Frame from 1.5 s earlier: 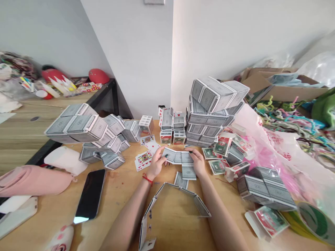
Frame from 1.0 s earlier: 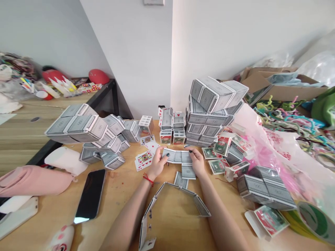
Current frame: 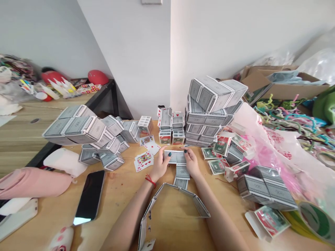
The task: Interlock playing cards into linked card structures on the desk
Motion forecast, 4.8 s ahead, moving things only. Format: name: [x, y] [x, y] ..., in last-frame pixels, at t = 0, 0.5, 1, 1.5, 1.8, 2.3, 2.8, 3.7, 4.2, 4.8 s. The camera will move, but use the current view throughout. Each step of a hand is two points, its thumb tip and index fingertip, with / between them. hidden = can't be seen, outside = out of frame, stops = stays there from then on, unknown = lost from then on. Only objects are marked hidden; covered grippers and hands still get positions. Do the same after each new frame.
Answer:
white number playing card with grey back: [152, 148] [152, 148] [152, 148] [152, 148] [152, 148] [152, 148] [152, 148] [152, 148] [157, 148] [162, 150]
left hand: [170, 155]/[168, 147] [177, 168]/[170, 148] [165, 153]/[164, 147] [170, 156]/[170, 154] [170, 157]/[170, 155] [171, 158]/[171, 157] [170, 157]/[172, 155] [162, 155]/[161, 150] [161, 155]/[156, 145] [160, 160]/[161, 147]
right hand: [186, 152]/[182, 149] [188, 151]/[188, 149] [181, 156]/[178, 154] [183, 153]/[180, 157] [181, 153]/[179, 157] [179, 154]/[179, 159] [181, 153]/[180, 157] [182, 153]/[180, 153] stops

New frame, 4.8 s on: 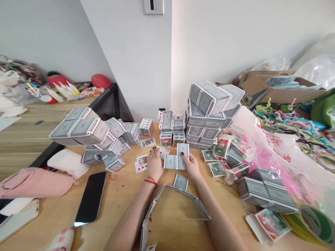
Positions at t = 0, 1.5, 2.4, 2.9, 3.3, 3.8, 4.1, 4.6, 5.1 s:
L-shaped piece of interlocked grey-backed cards: [178, 158] [174, 170] [174, 169] [176, 171] stops
left hand: [161, 162]/[162, 149] [155, 149]/[156, 149] [161, 151]/[159, 144] [161, 152]/[159, 144] [161, 152]/[160, 144] [161, 153]/[159, 144] [162, 153]/[159, 144] [162, 154]/[161, 146] [166, 155]/[165, 148]
right hand: [184, 154]/[181, 154] [176, 163]/[171, 159] [176, 164]/[174, 152] [178, 165]/[174, 154] [178, 166]/[174, 155] stops

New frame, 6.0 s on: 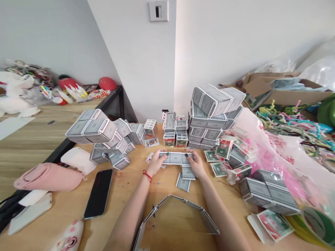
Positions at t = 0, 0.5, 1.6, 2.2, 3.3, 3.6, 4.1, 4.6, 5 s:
white number playing card with grey back: [166, 158] [168, 158] [169, 158] [169, 158] [172, 157] [173, 157] [173, 157] [167, 162] [169, 161]
left hand: [167, 155]/[166, 152] [171, 158]/[167, 154] [173, 157]/[169, 155] [170, 156]/[170, 153] [175, 154]/[172, 156] [176, 155]/[172, 156] [177, 155]/[173, 156] [165, 163]/[166, 167] [166, 162]/[165, 152]

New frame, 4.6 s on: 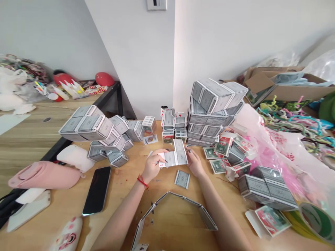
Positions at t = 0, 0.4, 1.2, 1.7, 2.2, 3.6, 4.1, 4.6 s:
left hand: [164, 160]/[165, 165] [164, 160]/[164, 149] [165, 154]/[162, 163] [164, 155]/[165, 161] [164, 155]/[166, 159] stops
right hand: [189, 152]/[184, 149] [183, 157]/[184, 150] [182, 160]/[184, 150] [183, 160]/[184, 150] [183, 161]/[183, 150] [182, 156]/[182, 151] stops

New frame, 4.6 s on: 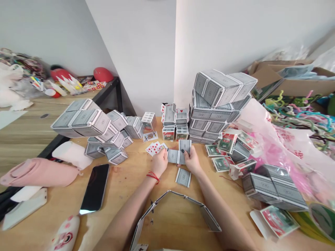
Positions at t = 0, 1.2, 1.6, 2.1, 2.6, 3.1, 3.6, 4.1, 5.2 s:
L-shaped piece of interlocked grey-backed cards: [181, 154] [182, 149] [183, 148] [183, 150] [183, 150] [181, 151] [184, 149] stops
colourful face playing card: [163, 146] [163, 146] [163, 146] [163, 146] [163, 146] [163, 146] [163, 146] [161, 148] [174, 158]
left hand: [166, 152]/[167, 156] [167, 152]/[168, 146] [165, 149]/[169, 153] [170, 157]/[172, 155] [172, 154]/[169, 156] [167, 151]/[167, 160] [169, 152]/[168, 161] [163, 151]/[164, 149] [168, 158]/[170, 154]
right hand: [182, 152]/[184, 146] [178, 153]/[179, 151] [179, 153]/[180, 151] [179, 156]/[179, 154] [179, 156]/[179, 155] [176, 158]/[176, 157] [179, 155]/[178, 152] [183, 154]/[182, 150] [183, 156]/[180, 149]

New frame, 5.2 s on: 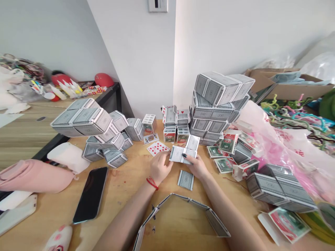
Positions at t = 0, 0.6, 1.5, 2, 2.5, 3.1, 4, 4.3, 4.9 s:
L-shaped piece of interlocked grey-backed cards: [186, 150] [187, 149] [169, 143] [169, 143] [170, 143] [170, 146] [171, 148] stops
colourful face playing card: [176, 158] [178, 157] [192, 146] [187, 148] [189, 148] [185, 152] [185, 156] stops
left hand: [170, 159]/[172, 154] [168, 161]/[173, 156] [166, 151]/[162, 147] [166, 150]/[162, 147] [166, 150]/[163, 146] [168, 151]/[163, 148] [168, 154]/[162, 150] stops
right hand: [185, 156]/[182, 150] [186, 154]/[184, 149] [194, 149]/[198, 147] [190, 150]/[195, 149] [191, 150]/[196, 149] [188, 154]/[187, 148] [188, 157]/[185, 150] unknown

